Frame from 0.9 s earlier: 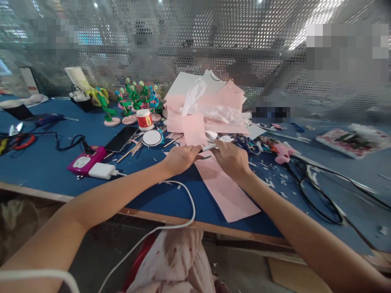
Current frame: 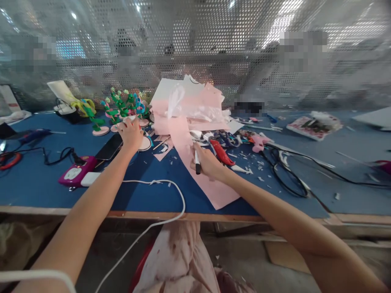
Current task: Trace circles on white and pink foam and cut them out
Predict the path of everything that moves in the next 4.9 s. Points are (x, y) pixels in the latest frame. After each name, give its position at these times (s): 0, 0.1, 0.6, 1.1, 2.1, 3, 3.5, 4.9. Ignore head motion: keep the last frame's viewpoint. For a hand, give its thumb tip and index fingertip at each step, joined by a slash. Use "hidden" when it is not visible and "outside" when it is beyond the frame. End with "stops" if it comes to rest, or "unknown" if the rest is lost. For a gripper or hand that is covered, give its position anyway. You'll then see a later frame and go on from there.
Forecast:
red and white tub: (131, 122) (135, 122) (138, 124) (145, 122) (181, 150) (179, 152) (181, 151) (178, 153)
pink foam strip: (205, 173) (201, 172) (200, 158) (207, 148) (233, 135) (210, 158) stops
white marker with black end: (197, 160) (194, 161) (201, 160) (243, 159) (252, 144) (208, 154) (230, 142) (198, 164)
left hand: (142, 132)/(138, 118) (139, 129)/(135, 118) (145, 129)/(136, 118) (150, 126)/(139, 113) (184, 157)/(182, 144) (175, 139)/(179, 127) (182, 155)/(188, 139) (180, 150)/(190, 145)
right hand: (190, 164)/(190, 156) (186, 164)/(191, 156) (201, 160)/(196, 153) (226, 144)/(218, 147) (241, 133)/(233, 139) (188, 146)/(199, 147) (218, 129)/(209, 130) (180, 166)/(180, 166)

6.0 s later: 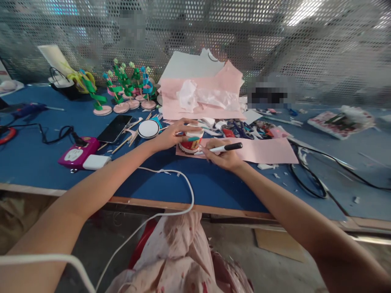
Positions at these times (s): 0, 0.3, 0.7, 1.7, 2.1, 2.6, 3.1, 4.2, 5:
white marker with black end: (222, 148) (220, 142) (219, 136) (221, 129) (221, 128) (222, 128) (223, 137) (216, 116) (202, 111)
right hand: (199, 151)/(210, 157) (204, 143)/(214, 149) (207, 133)/(217, 140) (205, 126)/(214, 133) (205, 126)/(214, 133) (205, 124)/(215, 133) (203, 137)/(215, 144) (199, 119)/(209, 125) (188, 119)/(196, 123)

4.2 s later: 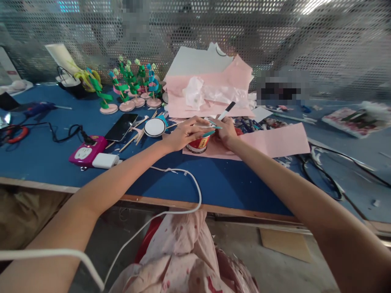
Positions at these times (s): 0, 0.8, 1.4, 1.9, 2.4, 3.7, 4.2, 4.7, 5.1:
white marker with black end: (224, 114) (209, 109) hidden hidden (211, 110) (217, 166) (187, 157) (179, 154) (179, 160)
right hand: (207, 117)/(216, 123) (195, 117)/(203, 121) unknown

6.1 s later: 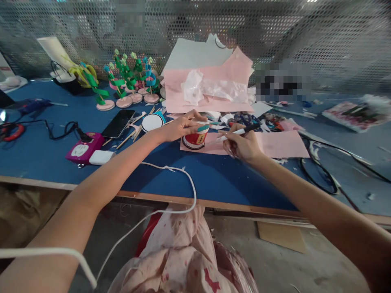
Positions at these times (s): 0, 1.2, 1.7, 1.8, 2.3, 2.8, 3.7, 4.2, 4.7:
red and white tub: (195, 138) (194, 137) (193, 138) (193, 138) (192, 139) (173, 112) (177, 101) stops
white marker with black end: (236, 133) hidden (188, 101) (190, 100) (204, 92) (235, 123) (226, 120) (281, 110) (229, 122)
black marker cap: hidden hidden hidden hidden hidden hidden (200, 142) (185, 142) (190, 129)
left hand: (203, 130)/(207, 134) (203, 130)/(208, 134) (204, 130)/(211, 131) (204, 131)/(211, 131) (203, 132)/(213, 126) (175, 103)/(173, 85) (213, 128)/(200, 144) (199, 119)/(192, 130) (198, 133)/(195, 133)

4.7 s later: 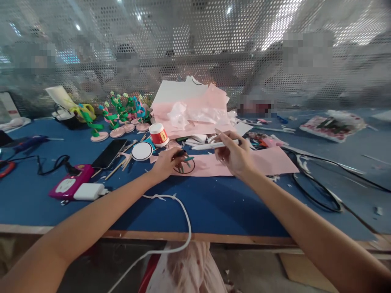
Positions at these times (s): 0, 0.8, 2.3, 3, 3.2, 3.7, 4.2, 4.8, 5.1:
pink foam strip: (225, 164) (225, 164) (213, 147) (204, 139) (203, 138) (201, 134) (201, 135) (201, 133) (193, 125)
white marker with black end: (211, 146) (201, 158) hidden hidden hidden hidden hidden hidden hidden
blue-handled scissors: (237, 142) (237, 142) hidden hidden hidden hidden (233, 140) (242, 136) (242, 119)
left hand: (187, 158)/(184, 157) (179, 160)/(183, 162) (190, 163)/(173, 131) (174, 142)/(163, 128) unknown
right hand: (219, 132)/(218, 142) (201, 156)/(205, 162) (203, 151)/(210, 147) (237, 131)/(242, 127) (254, 128)/(258, 124) (221, 147)/(229, 142) (231, 147)/(240, 139) (246, 143)/(248, 135) (239, 130)/(244, 124)

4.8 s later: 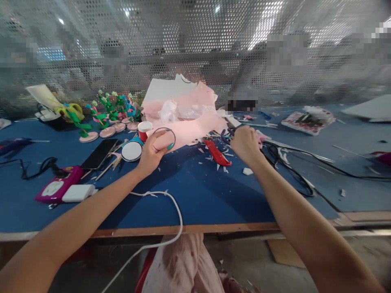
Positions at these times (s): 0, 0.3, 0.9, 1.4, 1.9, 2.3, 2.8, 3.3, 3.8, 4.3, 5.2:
pink foam strip: (189, 130) (181, 123) (183, 129) (187, 112) (190, 107) (185, 105) (191, 107) (192, 110) (191, 107) stops
blue-handled scissors: (230, 132) (229, 116) (210, 124) (221, 127) (213, 136) (206, 139) (208, 139) stops
white foam scrap: hidden hidden (212, 146) (200, 173) stops
left hand: (170, 145)/(166, 132) (166, 141)/(160, 128) (172, 145)/(167, 131) (177, 117)/(168, 101) (183, 110)/(176, 93) (177, 106)/(169, 89) (180, 116)/(179, 102) (177, 117)/(178, 108) (178, 124)/(185, 100) (177, 125)/(189, 107) (177, 125)/(191, 101)
right hand: (233, 138)/(235, 131) (226, 126)/(231, 120) (206, 131)/(202, 133) (217, 124)/(212, 129) (203, 134)/(202, 149) (197, 138)/(205, 155) (198, 135)/(207, 152) (196, 139)/(207, 152) (195, 141)/(207, 152) (191, 146)/(206, 154) (193, 145)/(207, 151)

